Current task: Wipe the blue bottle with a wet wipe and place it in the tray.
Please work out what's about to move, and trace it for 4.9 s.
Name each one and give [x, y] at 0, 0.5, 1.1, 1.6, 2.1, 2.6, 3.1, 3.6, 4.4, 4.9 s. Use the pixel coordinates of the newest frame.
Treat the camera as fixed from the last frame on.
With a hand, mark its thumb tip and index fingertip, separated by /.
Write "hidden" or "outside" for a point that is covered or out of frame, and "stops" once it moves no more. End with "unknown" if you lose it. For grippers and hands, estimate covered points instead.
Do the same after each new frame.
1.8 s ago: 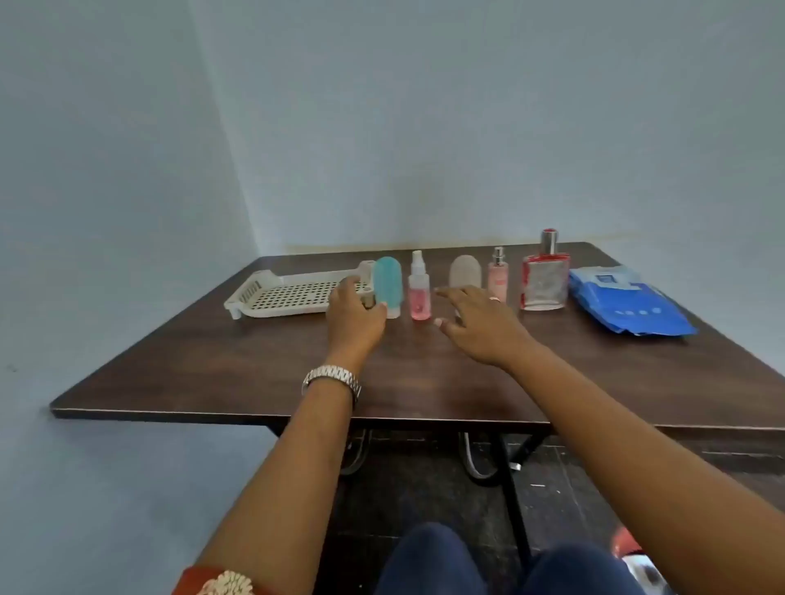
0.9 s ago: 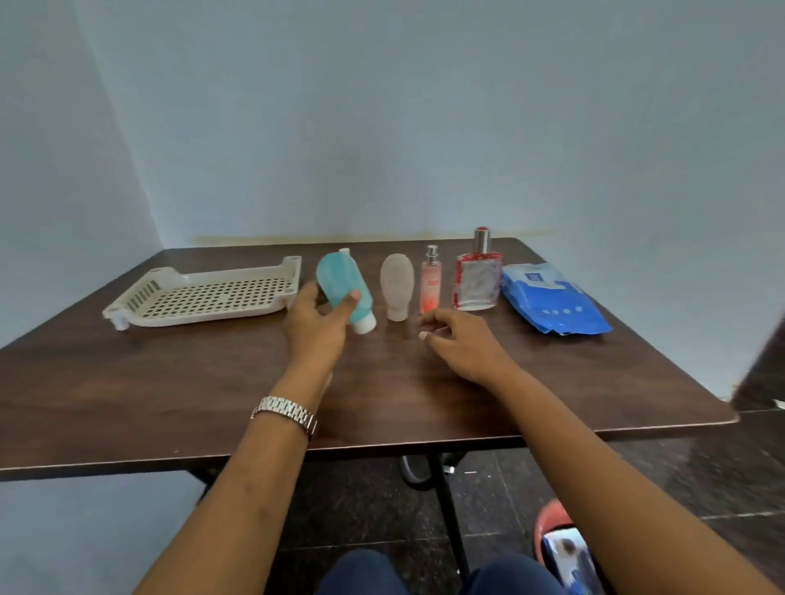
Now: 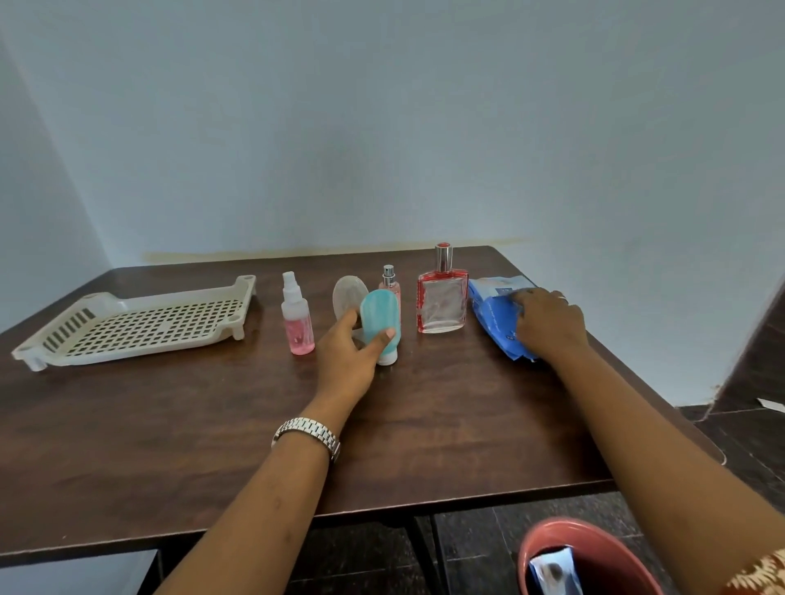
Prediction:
blue squeeze bottle with white cap: [381, 323] [381, 325] [384, 324] [383, 324] [363, 335] [353, 342] [339, 355] [327, 351] [351, 339] [341, 342]
white wet wipe: hidden hidden [528, 291] [572, 269] [448, 326] [407, 355] [381, 365] [360, 370] [388, 351] [379, 347]
left hand: [389, 326]/[374, 311] [392, 328]/[370, 303] [393, 339]/[372, 308] [393, 338]/[371, 309] [375, 347]/[365, 329] [364, 356]/[355, 333] [317, 324]/[350, 334] [300, 325]/[341, 338] [328, 312]/[365, 323] [314, 319]/[360, 327]
right hand: [531, 312]/[514, 293] [534, 321]/[521, 322] [558, 290]/[551, 287] [570, 281]/[591, 268] [430, 342]/[427, 326] [407, 344]/[386, 329] [389, 361]/[370, 348] [346, 366]/[346, 353] [372, 348]/[369, 339] [362, 343]/[359, 338]

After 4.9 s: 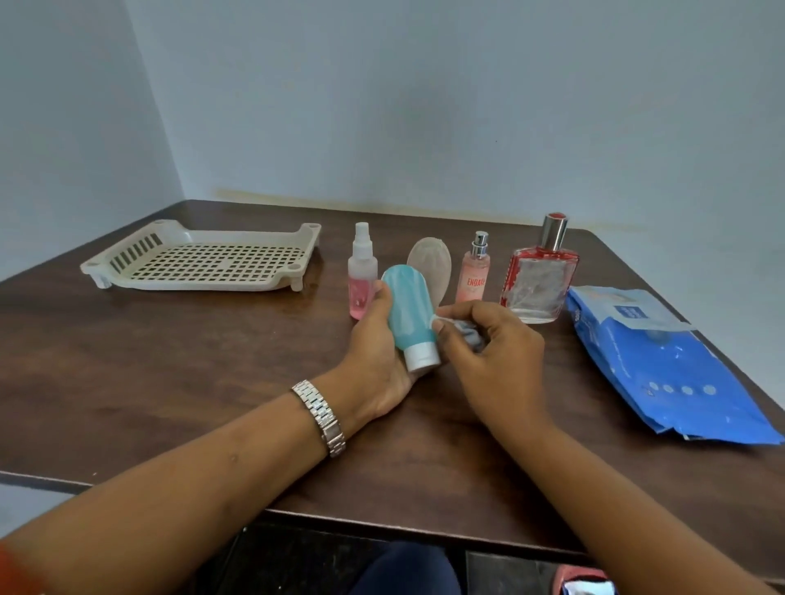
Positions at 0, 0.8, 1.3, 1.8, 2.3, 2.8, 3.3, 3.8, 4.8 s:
blue squeeze bottle with white cap: [410, 314] [424, 315] [424, 314] [424, 317] [425, 320] [422, 320] [422, 321] [417, 319] [425, 315]
left hand: [384, 282]/[435, 300] [396, 278]/[441, 295] [398, 275]/[442, 295] [396, 277]/[440, 293] [401, 280]/[440, 297] [399, 279]/[441, 294] [398, 279]/[440, 296] [391, 277]/[432, 296] [398, 279]/[447, 292]
right hand: [439, 321]/[438, 315] [447, 336]/[445, 321] [445, 333]/[440, 320] [446, 329]/[440, 315] [441, 329]/[434, 317] stops

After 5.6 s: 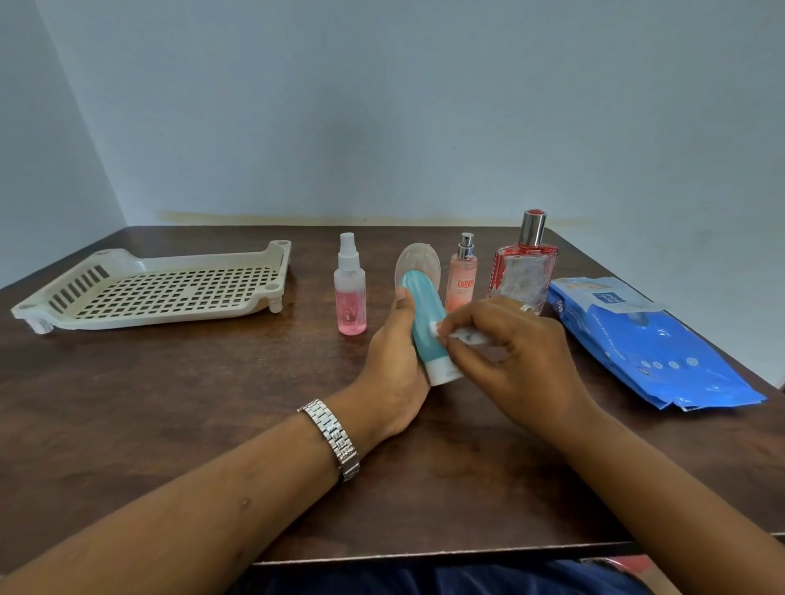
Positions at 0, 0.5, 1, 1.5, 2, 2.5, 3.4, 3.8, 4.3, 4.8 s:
blue squeeze bottle with white cap: [427, 324] [427, 319] [432, 320] [429, 324] [429, 325] [428, 328] [436, 331] stops
white wet wipe: [464, 335] [453, 350] [441, 348] [440, 322] [447, 323] [445, 321] [472, 300] [454, 315] [475, 301] [462, 302]
left hand: [401, 288]/[443, 296] [404, 289]/[447, 302] [412, 290]/[451, 300] [399, 284]/[440, 294] [394, 283]/[445, 293] [395, 282]/[451, 296] [409, 286]/[460, 307] [411, 286]/[459, 305] [416, 291]/[457, 308] [414, 292]/[453, 305]
right hand: [448, 339]/[442, 329] [435, 348]/[428, 342] [445, 358]/[438, 352] [449, 338]/[441, 328] [460, 336]/[444, 312] [455, 334]/[442, 313] [474, 305]/[462, 286] [466, 323]/[450, 304] [477, 304]/[462, 289] [466, 304]/[450, 290]

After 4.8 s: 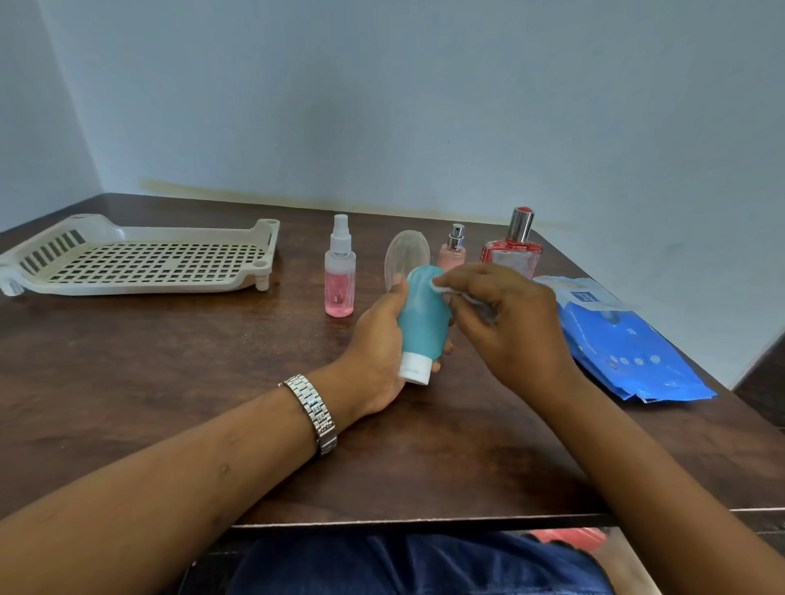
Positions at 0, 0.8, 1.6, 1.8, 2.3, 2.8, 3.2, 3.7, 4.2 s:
white wet wipe: [450, 290] [440, 307] [451, 288] [454, 283] [448, 302] [473, 270] [463, 265] hidden hidden
left hand: [404, 277]/[440, 293] [403, 273]/[441, 283] [417, 278]/[458, 293] [418, 270]/[451, 277] [420, 274]/[456, 284] [422, 277]/[454, 298] [398, 262]/[459, 307] [384, 255]/[463, 316] [381, 251]/[468, 299]
right hand: [453, 291]/[439, 277] [439, 310]/[425, 290] [428, 323]/[413, 306] [448, 283]/[440, 265] [433, 294]/[420, 278] [453, 263]/[446, 247] [450, 258]/[438, 242] [446, 291]/[428, 274] [421, 366]/[399, 340]

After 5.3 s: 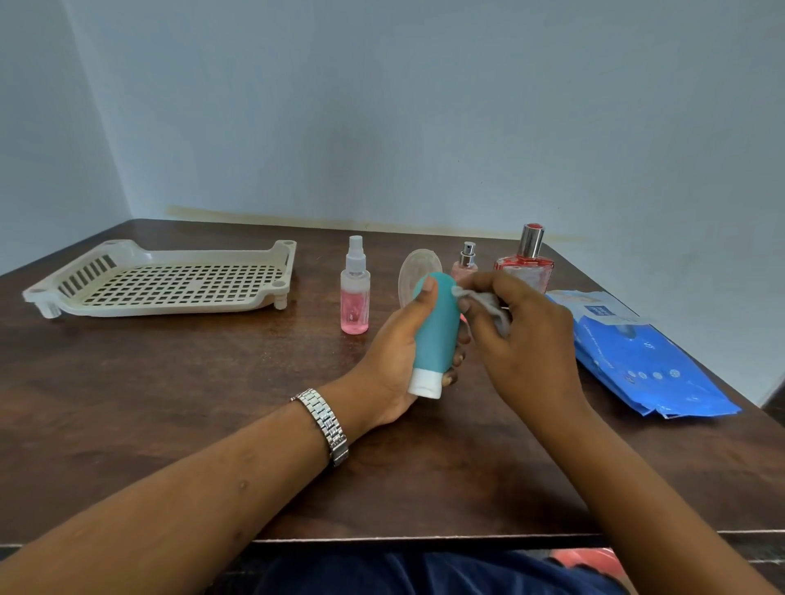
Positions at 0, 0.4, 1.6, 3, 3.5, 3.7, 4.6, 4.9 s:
blue squeeze bottle with white cap: [437, 331] [422, 325] [404, 304] [398, 305] [423, 310] [437, 308] [439, 342] [446, 350]
white wet wipe: [483, 303] [467, 340] [456, 359] [457, 354] [459, 369] [477, 354] [528, 319] [497, 330]
left hand: [438, 284]/[472, 310] [399, 257]/[445, 291] [375, 252]/[417, 278] [368, 249]/[416, 277] [393, 258]/[442, 282] [400, 263]/[421, 265] [405, 274]/[455, 305] [392, 272]/[451, 299]
right hand: [463, 295]/[457, 284] [444, 335]/[444, 329] [440, 358]/[425, 336] [439, 350]/[442, 345] [429, 354]/[435, 328] [421, 360]/[457, 325] [534, 294]/[505, 307] [498, 312]/[485, 305]

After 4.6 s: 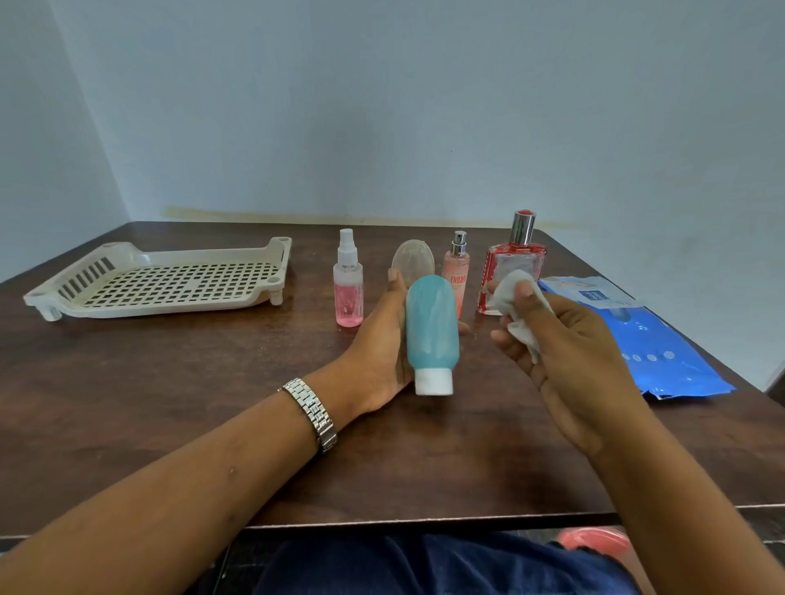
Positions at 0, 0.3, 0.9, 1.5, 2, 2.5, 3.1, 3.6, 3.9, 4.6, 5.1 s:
blue squeeze bottle with white cap: [432, 331] [439, 339] [446, 338] [443, 336] [442, 335] [441, 336] [454, 347] [454, 351] [455, 354] [439, 343] [455, 327]
white wet wipe: [515, 304] [486, 317] [495, 305] [475, 291] [468, 290] [470, 281] [484, 291] [492, 304] [456, 307] [479, 290] [495, 278]
left hand: [395, 265]/[447, 294] [382, 264]/[443, 289] [375, 258]/[455, 279] [378, 255]/[460, 273] [380, 253]/[460, 268] [413, 264]/[462, 262] [451, 390]/[476, 280] [448, 390]/[476, 286] [446, 394]/[477, 271] [431, 384]/[448, 320] [439, 382]/[453, 305]
right hand: [520, 279]/[493, 293] [487, 299]/[473, 292] [471, 301]/[466, 291] [449, 282]/[449, 276] [445, 282]/[441, 275] [444, 271]/[441, 262] [458, 279]/[449, 273] [470, 294]/[455, 289] [468, 310]/[447, 296] [441, 330]/[427, 295] [478, 264]/[457, 261]

